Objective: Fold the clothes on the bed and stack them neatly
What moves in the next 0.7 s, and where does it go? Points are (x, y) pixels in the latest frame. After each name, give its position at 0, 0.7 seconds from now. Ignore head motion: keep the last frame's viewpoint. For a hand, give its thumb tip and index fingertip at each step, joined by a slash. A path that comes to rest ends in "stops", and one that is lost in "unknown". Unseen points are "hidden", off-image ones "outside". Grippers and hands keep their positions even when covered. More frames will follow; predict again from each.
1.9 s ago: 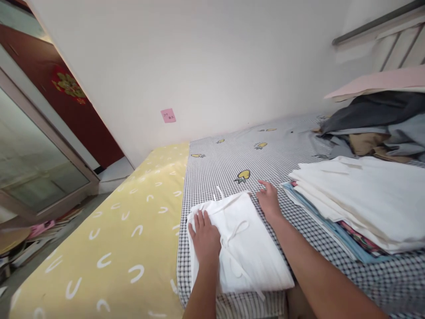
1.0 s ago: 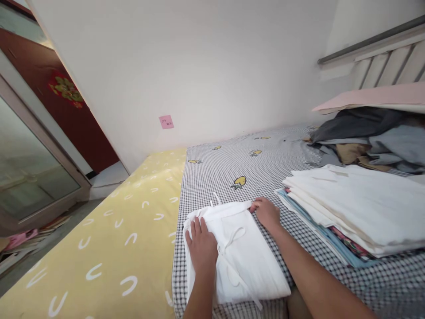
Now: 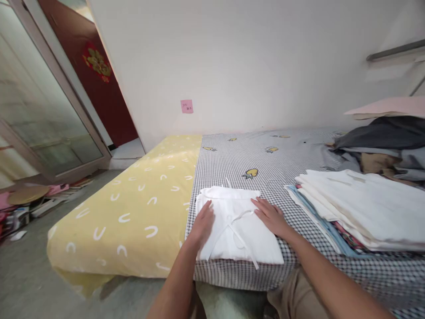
left hand: (210, 210)/(210, 202) (199, 285)/(203, 278)
right hand: (257, 210)/(251, 201) (257, 261)/(251, 237)

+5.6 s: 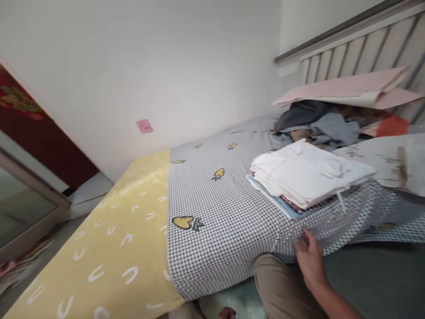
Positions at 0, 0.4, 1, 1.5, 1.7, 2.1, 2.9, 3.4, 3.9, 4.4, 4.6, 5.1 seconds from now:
right hand: (295, 238)/(300, 228) (231, 239)/(225, 222) (226, 209)/(229, 194) (226, 210)/(225, 196) stops

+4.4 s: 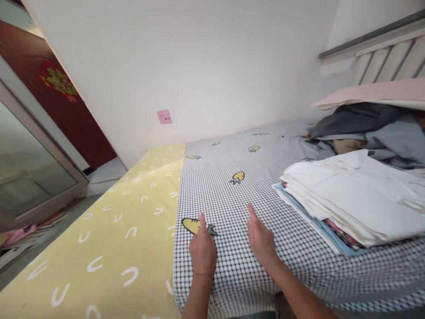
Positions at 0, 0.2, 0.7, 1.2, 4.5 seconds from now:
white garment with drawstrings: (362, 191) (362, 191) (362, 191) (362, 191) (354, 181)
left hand: (203, 232)/(198, 217) (202, 232)/(198, 218) (203, 232)/(199, 217) (203, 231)/(198, 217) (207, 239)/(207, 222)
right hand: (250, 223)/(251, 204) (250, 223)/(252, 205) (250, 222)/(252, 205) (250, 223)/(254, 207) (359, 186)/(357, 177)

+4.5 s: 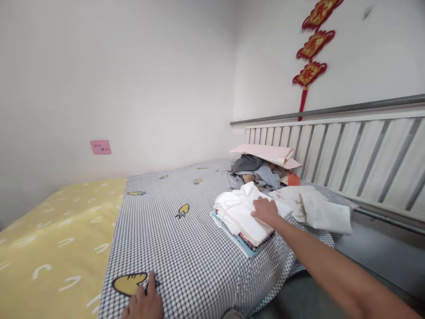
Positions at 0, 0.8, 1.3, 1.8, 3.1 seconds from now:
white garment with drawstrings: (251, 206) (156, 283) (159, 292) (164, 293) outside
right hand: (252, 209)/(251, 203) (200, 238)/(191, 228) (216, 262)/(211, 254) (231, 283)/(223, 266) (221, 245)/(217, 246)

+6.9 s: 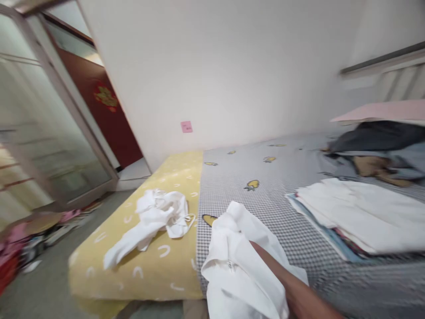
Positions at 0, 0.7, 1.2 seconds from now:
white shirt: (242, 266) (184, 230) (163, 217)
right hand: (233, 245)/(225, 251) (274, 229)/(269, 227) (274, 226)/(271, 225)

